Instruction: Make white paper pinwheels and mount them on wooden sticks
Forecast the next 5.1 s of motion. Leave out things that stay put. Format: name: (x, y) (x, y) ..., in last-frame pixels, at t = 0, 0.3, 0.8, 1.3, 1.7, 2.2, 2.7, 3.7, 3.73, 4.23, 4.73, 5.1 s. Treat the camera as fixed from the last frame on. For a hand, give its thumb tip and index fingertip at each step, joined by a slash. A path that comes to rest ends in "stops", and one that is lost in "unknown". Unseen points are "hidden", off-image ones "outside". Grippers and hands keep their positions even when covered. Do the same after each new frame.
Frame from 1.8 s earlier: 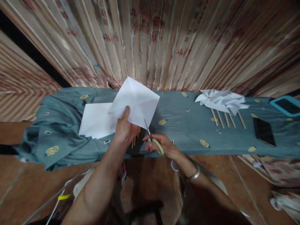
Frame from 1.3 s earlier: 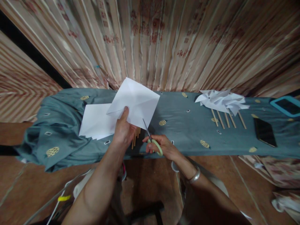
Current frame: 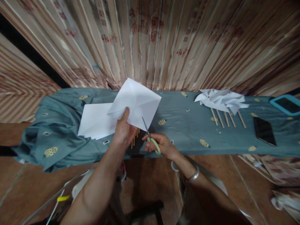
white paper square with diagonal slits: (135, 104) (136, 104) (138, 106) (138, 106) (141, 108) (142, 109) (142, 109) (142, 109) (142, 109) (142, 110) (133, 106) (147, 121)
scissors with light green handles: (150, 137) (150, 136) (150, 136) (151, 135) (151, 134) (152, 134) (152, 134) (152, 134) (152, 134) (153, 134) (159, 139) (187, 121)
left hand: (128, 108)/(131, 102) (129, 109)/(132, 103) (130, 109)/(134, 105) (131, 110)/(135, 106) (134, 111)/(138, 109) (135, 112)/(139, 110) (137, 111)/(140, 111) (137, 111)/(140, 112) (137, 111)/(140, 112) (136, 112)/(140, 111) (125, 108)/(126, 102) (141, 118)/(141, 114)
right hand: (143, 146)/(144, 142) (143, 146)/(144, 141) (142, 146)/(144, 140) (142, 144)/(144, 140) (143, 143)/(144, 139) (143, 142)/(145, 140) (143, 142)/(146, 140) (143, 141)/(146, 141) (143, 141)/(146, 141) (143, 141)/(146, 142) (156, 147)/(155, 146) (183, 122)/(176, 121)

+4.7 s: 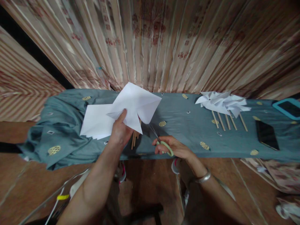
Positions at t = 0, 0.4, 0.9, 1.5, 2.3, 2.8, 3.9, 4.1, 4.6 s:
white paper square with diagonal slits: (135, 107) (148, 122) (161, 136) (149, 116) (136, 107) (137, 108) (135, 106) (135, 106) (141, 109)
scissors with light green handles: (159, 141) (187, 123) (183, 126) (171, 123) (154, 141) stops
left hand: (126, 109)/(128, 103) (142, 119)/(142, 115) (147, 121)/(153, 121) (144, 116)/(147, 111) (128, 108)/(133, 103) (130, 109)/(134, 104) (127, 108)/(131, 103) (128, 109)/(132, 103) (133, 112)/(137, 108)
right hand: (156, 147)/(155, 147) (183, 124)/(176, 123) (173, 131)/(173, 129) (162, 121)/(161, 121) (147, 148)/(146, 146) (145, 149)/(146, 147) (145, 150)/(146, 148) (144, 150)/(146, 148) (145, 148)/(147, 145)

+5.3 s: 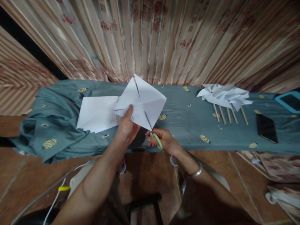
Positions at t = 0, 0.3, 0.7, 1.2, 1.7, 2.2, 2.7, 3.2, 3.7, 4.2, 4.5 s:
white paper square with diagonal slits: (141, 103) (143, 104) (143, 105) (144, 106) (144, 107) (144, 106) (136, 105) (159, 126) (154, 112) (138, 98) (139, 99)
scissors with light green handles: (153, 132) (153, 131) (153, 131) (154, 131) (154, 130) (154, 130) (176, 126) (181, 119) (175, 115) (159, 133) (159, 132)
left hand: (133, 105)/(137, 102) (135, 106)/(140, 105) (135, 106)/(140, 105) (136, 108)/(141, 107) (136, 109)/(143, 108) (137, 108)/(142, 107) (128, 105)/(131, 99) (149, 114)/(155, 115) (155, 110)/(153, 102) (127, 97)/(129, 91) (128, 98)/(131, 90)
right hand: (144, 141)/(146, 138) (145, 139)/(146, 137) (145, 138)/(147, 137) (145, 138)/(148, 138) (145, 138)/(148, 138) (145, 138)/(148, 139) (170, 131)/(169, 131) (170, 124)/(171, 121) (164, 115)/(164, 115) (158, 135)/(149, 136) (157, 137)/(149, 138)

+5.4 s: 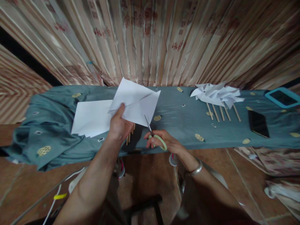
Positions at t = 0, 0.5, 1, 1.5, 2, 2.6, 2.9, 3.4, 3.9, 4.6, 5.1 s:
white paper square with diagonal slits: (135, 103) (135, 102) (134, 102) (138, 102) (138, 104) (137, 104) (140, 104) (142, 107) stops
left hand: (124, 103)/(129, 96) (123, 103)/(127, 96) (123, 102)/(126, 96) (128, 104)/(130, 99) (128, 104)/(129, 99) (140, 111)/(132, 97) (144, 115)/(136, 101) (146, 117)/(139, 104) stops

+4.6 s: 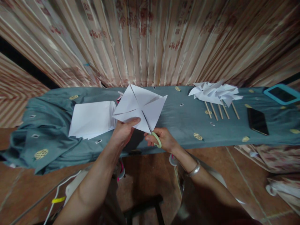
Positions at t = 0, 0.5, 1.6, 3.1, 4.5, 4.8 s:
white paper square with diagonal slits: (140, 108) (140, 108) (161, 114) (163, 117) stops
scissors with light green handles: (151, 131) (151, 131) (192, 117) stops
green and white glue stick: hidden hidden (126, 110) (120, 110) (182, 102) (183, 100)
left hand: (143, 119)/(137, 107) (143, 120)/(136, 107) (163, 122)/(157, 115) (121, 116)/(120, 105) (161, 121)/(164, 120) (161, 120)/(163, 120)
right hand: (142, 139)/(146, 139) (142, 139)/(146, 140) (187, 123)/(196, 114) (144, 116)/(142, 108) (182, 100)/(177, 103) (177, 105)/(177, 105)

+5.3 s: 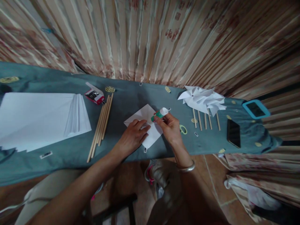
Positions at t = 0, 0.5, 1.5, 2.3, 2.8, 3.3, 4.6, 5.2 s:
green and white glue stick: (159, 114) (156, 116) (153, 117) (150, 117) (151, 118) (152, 119) (153, 116) (152, 116)
left hand: (145, 133)/(150, 128) (139, 131)/(146, 126) (146, 135)/(149, 129) stops
right hand: (154, 117)/(155, 117) (151, 118)/(153, 118) (148, 122)/(150, 122) (146, 122)/(148, 122) (147, 124)/(149, 123) (148, 125)/(149, 123) (148, 123)/(150, 122) (148, 122)/(150, 121)

